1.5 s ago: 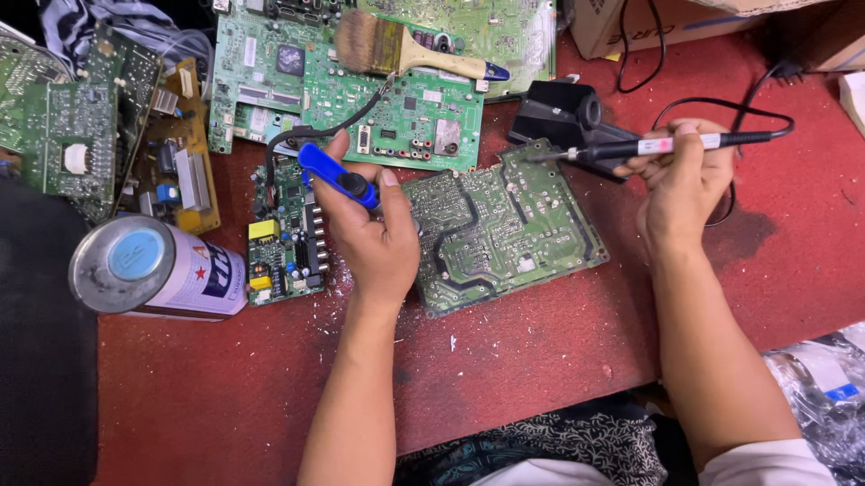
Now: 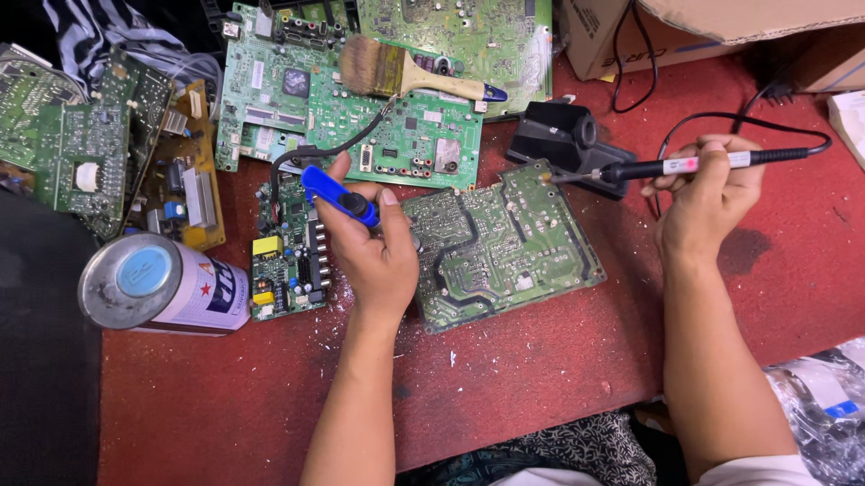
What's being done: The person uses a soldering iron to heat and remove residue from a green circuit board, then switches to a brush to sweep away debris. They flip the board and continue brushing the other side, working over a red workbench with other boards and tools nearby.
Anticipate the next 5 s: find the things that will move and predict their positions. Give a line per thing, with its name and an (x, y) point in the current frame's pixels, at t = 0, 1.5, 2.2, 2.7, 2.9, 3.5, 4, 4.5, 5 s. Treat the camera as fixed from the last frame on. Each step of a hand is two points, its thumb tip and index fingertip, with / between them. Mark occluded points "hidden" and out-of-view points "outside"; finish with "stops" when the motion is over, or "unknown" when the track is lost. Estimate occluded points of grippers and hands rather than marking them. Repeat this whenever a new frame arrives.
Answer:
soldering iron with black and white handle: (672, 166) (667, 165) (677, 168) (669, 169) (664, 170) (650, 174) (654, 171) (656, 179) (650, 181)
blue and silver desoldering pump: (359, 208) (369, 211) (372, 210) (374, 210) (372, 212) (459, 137) (492, 126) (504, 126) (515, 129)
left hand: (383, 195)/(346, 162) (393, 197)/(353, 163) (397, 199)/(354, 164) (398, 200)/(355, 163) (397, 199)/(356, 164) (482, 122)/(441, 84) (512, 116)/(487, 81) (523, 120)/(499, 85) (531, 124)/(510, 84)
right hand: (711, 150)/(710, 144) (707, 146)/(703, 145) (723, 147)/(721, 142) (712, 147)/(710, 142) (703, 148)/(705, 145) (687, 152)/(690, 149) (690, 154)/(690, 148) (688, 164)/(687, 157) (679, 164)/(677, 160)

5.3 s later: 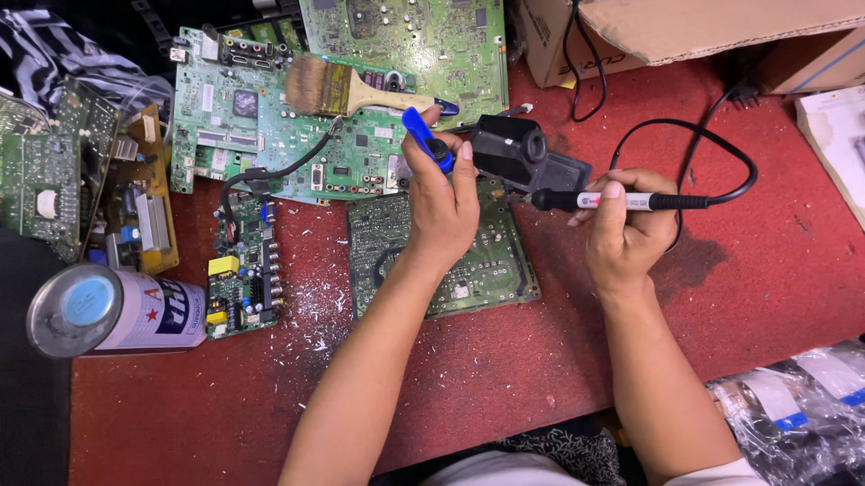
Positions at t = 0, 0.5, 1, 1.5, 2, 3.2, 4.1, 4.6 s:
soldering iron with black and white handle: (588, 200) (591, 195) (591, 196) (591, 197) (606, 191) (623, 191) (618, 192) (578, 210)
blue and silver desoldering pump: (442, 154) (442, 159) (438, 158) (440, 151) (447, 146) (346, 265) (288, 312) (276, 302)
left hand: (460, 148)/(433, 111) (459, 153)/(430, 115) (458, 154)/(429, 115) (459, 146)/(430, 109) (465, 138)/(435, 104) (282, 294)/(390, 265) (216, 313)/(239, 262) (243, 283)/(264, 260)
right hand: (613, 186)/(614, 179) (621, 181)/(623, 173) (621, 180)/(621, 174) (616, 176)/(620, 169) (638, 175)/(639, 167) (664, 171)/(664, 170) (659, 168)/(652, 166) (605, 175)/(593, 177)

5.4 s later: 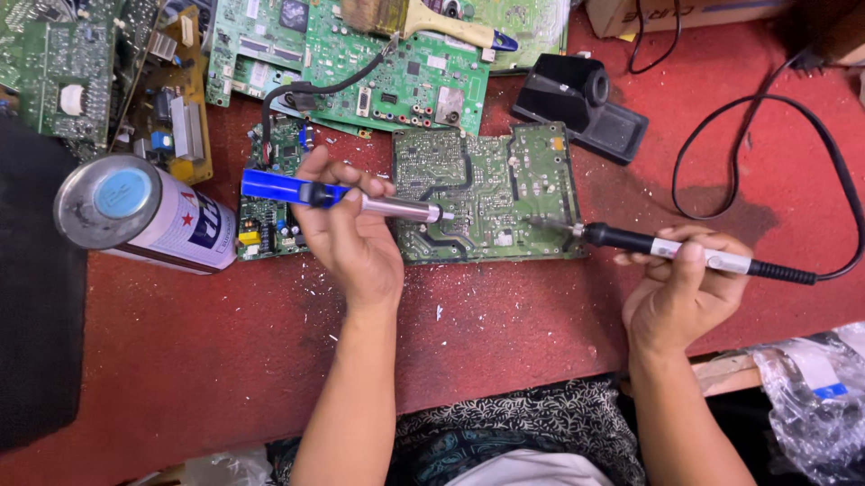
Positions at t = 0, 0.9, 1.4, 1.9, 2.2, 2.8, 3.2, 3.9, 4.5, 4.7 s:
soldering iron with black and white handle: (662, 248) (643, 248) (664, 251) (673, 248) (669, 248) (666, 246) (655, 211) (644, 203) (636, 195) (632, 163)
blue and silver desoldering pump: (346, 200) (388, 201) (403, 208) (407, 210) (406, 209) (406, 207) (406, 207) (406, 209) (408, 209) (422, 213)
left hand: (356, 192)/(321, 157) (405, 193)/(374, 156) (422, 202)/(394, 168) (427, 204)/(399, 168) (427, 203)/(398, 166) (426, 202)/(397, 168) (427, 202)/(398, 168) (427, 202)/(399, 169) (430, 201)/(404, 168) (443, 204)/(417, 168)
right hand: (696, 245)/(702, 246) (683, 250)/(682, 246) (712, 253)/(704, 246) (722, 251)/(712, 242) (717, 249)/(709, 242) (698, 237)/(706, 238) (679, 186)/(686, 198) (654, 173)/(674, 189) (640, 163)/(658, 178) (632, 128)/(651, 138)

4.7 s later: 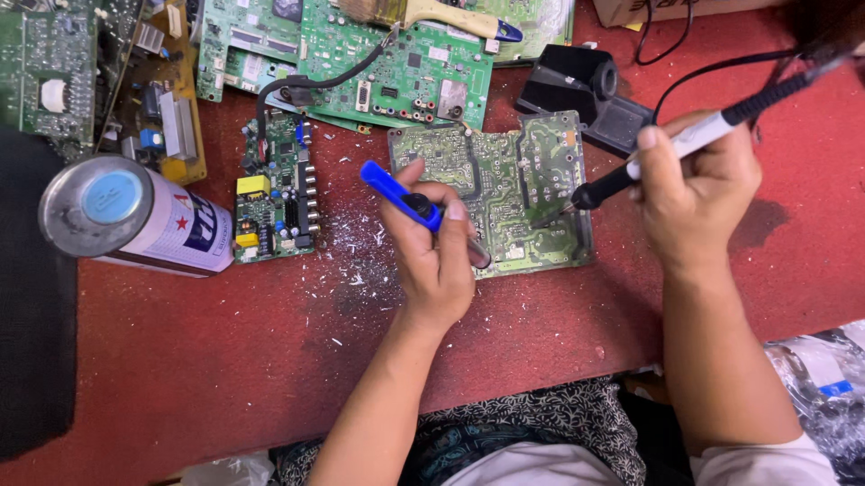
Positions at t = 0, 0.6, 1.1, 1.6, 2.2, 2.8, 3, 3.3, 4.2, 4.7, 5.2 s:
soldering iron with black and white handle: (646, 162) (638, 142) (628, 131) (574, 123) (559, 126) (580, 124) (594, 122) (619, 117) (645, 123) (694, 103) (670, 106)
blue and silver desoldering pump: (430, 216) (431, 214) (435, 214) (434, 216) (441, 212) (412, 187) (423, 197) (440, 205) (480, 215) (572, 201) (377, 176)
left hand: (452, 206)/(424, 168) (451, 204)/(422, 168) (454, 207)/(424, 168) (456, 209)/(422, 170) (465, 210)/(426, 162) (412, 186)/(382, 130) (438, 192)/(395, 150) (467, 201)/(431, 160) (502, 218)/(476, 174) (579, 213)/(578, 162) (373, 163)/(344, 113)
right hand: (646, 126)/(666, 135) (645, 97)/(653, 117) (609, 109)/(627, 112) (537, 139)/(558, 130) (524, 150)/(533, 132) (546, 148)/(541, 113) (559, 145)/(554, 99) (590, 128)/(591, 85) (633, 101)/(648, 106) (709, 58)/(725, 77) (675, 66)/(680, 79)

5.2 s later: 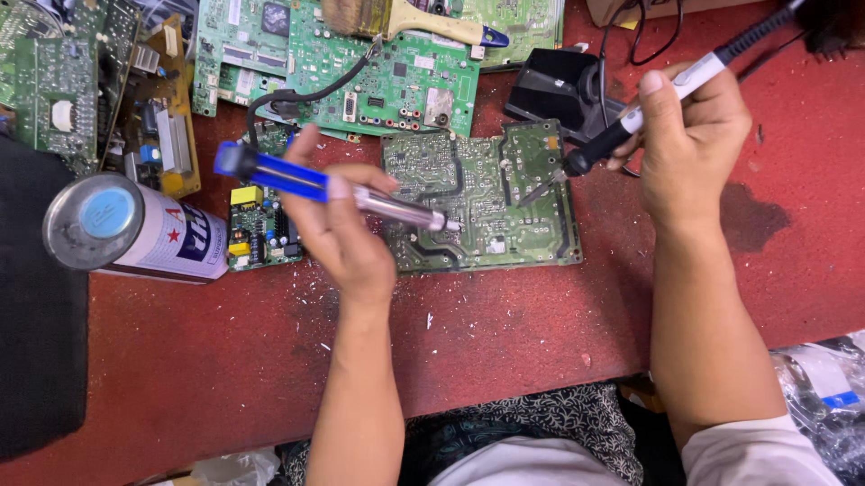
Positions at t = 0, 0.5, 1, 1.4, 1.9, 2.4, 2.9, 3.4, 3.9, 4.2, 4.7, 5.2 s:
soldering iron with black and white handle: (646, 112) (630, 118) (629, 119) (631, 117) (618, 123) (615, 126) (614, 128) (615, 130) (617, 136) (622, 142) (637, 138) (658, 133)
blue and silver desoldering pump: (343, 193) (310, 221) (328, 207) (381, 188) (417, 198) (424, 204) (425, 205) (424, 203) (430, 206) (412, 202) (429, 201) (448, 196)
left hand: (336, 182)/(311, 133) (206, 219)/(327, 227) (287, 182)/(288, 131) (370, 177)/(378, 141) (422, 192)/(434, 168) (428, 197)/(443, 169) (429, 199)/(446, 168) (428, 200)/(445, 170) (434, 204)/(450, 171) (412, 200)/(427, 168) (423, 198)/(439, 167) (453, 196)/(464, 165)
right hand: (648, 72)/(655, 85) (638, 75)/(637, 93) (637, 76)/(638, 94) (645, 74)/(635, 89) (627, 80)/(625, 100) (623, 83)/(620, 100) (620, 87)/(606, 93) (614, 97)/(604, 87) (615, 104)/(606, 93) (622, 110)/(617, 99) (643, 103)/(639, 98) (676, 92)/(676, 96)

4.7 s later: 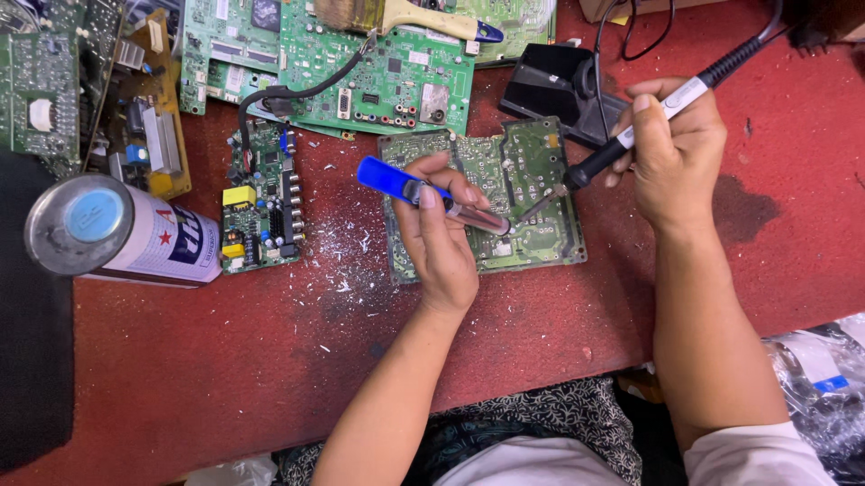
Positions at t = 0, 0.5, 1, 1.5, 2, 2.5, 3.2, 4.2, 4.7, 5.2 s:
soldering iron with black and white handle: (637, 131) (657, 126) (671, 118) (665, 116) (659, 109) (619, 115) (653, 108) (608, 125) (568, 133) (564, 134)
blue and silver desoldering pump: (432, 197) (453, 191) (460, 188) (307, 202) (329, 157) (366, 180) (303, 166) (331, 158) stops
left hand: (427, 193)/(442, 162) (459, 191)/(467, 160) (497, 188)/(476, 146) (286, 194)/(315, 150) (344, 146)/(330, 126) (383, 177)/(370, 172) (331, 148)/(314, 126) (342, 141)/(312, 107) (349, 142)/(317, 105) (352, 140)/(320, 103)
right hand: (642, 96)/(638, 91) (674, 85)/(675, 89) (684, 78)/(684, 85) (685, 76)/(674, 87) (684, 75)/(667, 89) (655, 94)/(626, 96) (699, 79)/(672, 93) (619, 106)/(630, 96) (585, 119)/(583, 118) (582, 120)/(580, 119)

